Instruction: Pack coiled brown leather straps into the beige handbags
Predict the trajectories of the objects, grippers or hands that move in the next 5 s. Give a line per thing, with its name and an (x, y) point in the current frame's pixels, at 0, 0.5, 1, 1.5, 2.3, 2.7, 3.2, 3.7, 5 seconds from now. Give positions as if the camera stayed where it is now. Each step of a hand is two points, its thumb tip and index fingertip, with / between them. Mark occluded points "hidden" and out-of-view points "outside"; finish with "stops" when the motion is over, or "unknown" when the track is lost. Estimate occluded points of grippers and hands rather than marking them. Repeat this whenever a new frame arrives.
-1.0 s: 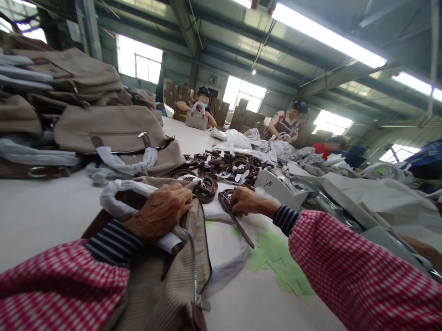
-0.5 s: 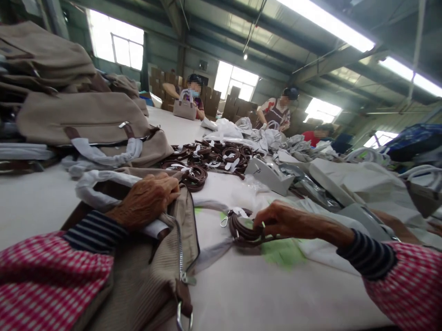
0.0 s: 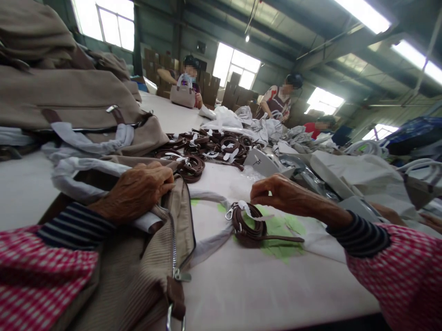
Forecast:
coiled brown leather strap: (249, 225) (250, 226) (250, 227) (251, 225) (250, 228) (249, 230) (219, 217) (208, 219) (204, 218)
beige handbag with wrapped handles: (142, 257) (142, 258) (143, 259) (144, 259) (144, 258) (143, 257) (143, 254) (143, 263) (150, 235)
left hand: (173, 184)/(167, 188) (171, 184)/(166, 188) (172, 183)/(167, 188) (172, 184)/(167, 187) (172, 183)/(167, 188) (171, 180)/(166, 187) (167, 179)/(161, 185) (167, 180)/(161, 185) (159, 191)/(169, 191)
right hand: (253, 202)/(256, 209) (237, 202)/(235, 207) (244, 207)/(250, 211) (250, 196)/(252, 201) (233, 208)/(228, 204) (230, 203)/(233, 210) (189, 188)/(194, 194) (181, 188)/(184, 193) (178, 193)/(180, 194)

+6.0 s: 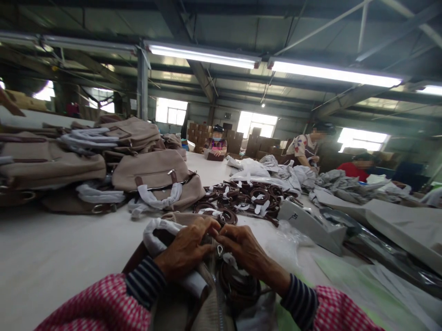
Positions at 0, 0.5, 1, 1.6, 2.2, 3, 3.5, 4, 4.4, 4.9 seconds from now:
beige handbag with wrapped handles: (192, 302) (191, 303) (189, 300) (190, 311) (189, 301) (188, 297) (185, 310) (187, 304) (188, 310) outside
left hand: (215, 246)/(220, 232) (220, 244)/(217, 252) (220, 239)/(215, 249) (222, 234)/(216, 241) (218, 231)/(216, 241) (217, 231)/(214, 241) (218, 232)/(215, 242) (220, 232)/(215, 242) (218, 235)/(213, 243) (212, 255)/(221, 262)
right hand: (215, 238)/(226, 249) (233, 257)/(225, 253) (244, 242)/(242, 246) (222, 223)/(225, 231) (218, 230)/(216, 234) (217, 229)/(217, 236) (217, 230)/(217, 232) (218, 232)/(221, 235) (216, 234)/(218, 239) (239, 258)/(237, 257)

